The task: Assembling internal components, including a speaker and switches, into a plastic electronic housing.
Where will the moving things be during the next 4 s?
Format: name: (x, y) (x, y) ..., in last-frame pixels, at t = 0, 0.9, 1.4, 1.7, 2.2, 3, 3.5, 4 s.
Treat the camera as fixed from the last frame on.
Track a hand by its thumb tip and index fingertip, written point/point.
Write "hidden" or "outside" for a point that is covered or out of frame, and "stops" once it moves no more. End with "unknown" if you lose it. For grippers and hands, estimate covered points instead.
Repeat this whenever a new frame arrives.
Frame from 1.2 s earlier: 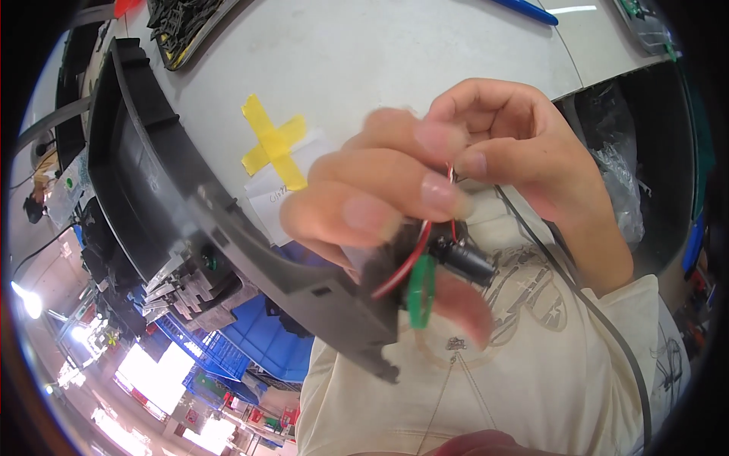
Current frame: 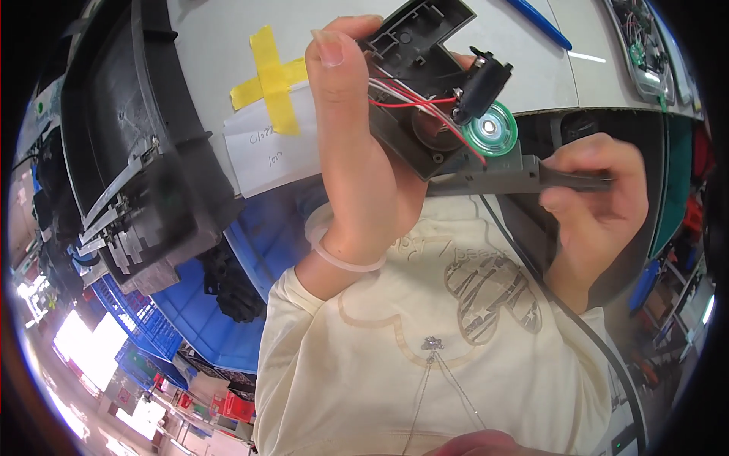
black plastic housing with wires: (424, 97) (408, 100) (422, 102) (431, 97) (442, 120) (443, 127) (451, 123) (440, 112)
round green speaker: (490, 129) (479, 82) (487, 86) (489, 100) (525, 134) (517, 129) (481, 125) (465, 143)
left hand: (288, 47)/(378, 19) (288, 54)/(359, 36) (310, 32)/(370, 36) (327, 55)/(372, 44) (328, 63)/(401, 54) (350, 57)/(417, 57) (381, 64)/(425, 67) (403, 83)/(406, 59)
right hand: (546, 193)/(572, 149) (526, 156)/(546, 126) (509, 171)/(536, 150) (491, 181)/(521, 157) (537, 168)/(540, 80) (541, 135)/(542, 103) (515, 134)/(512, 109) (485, 123)/(491, 100)

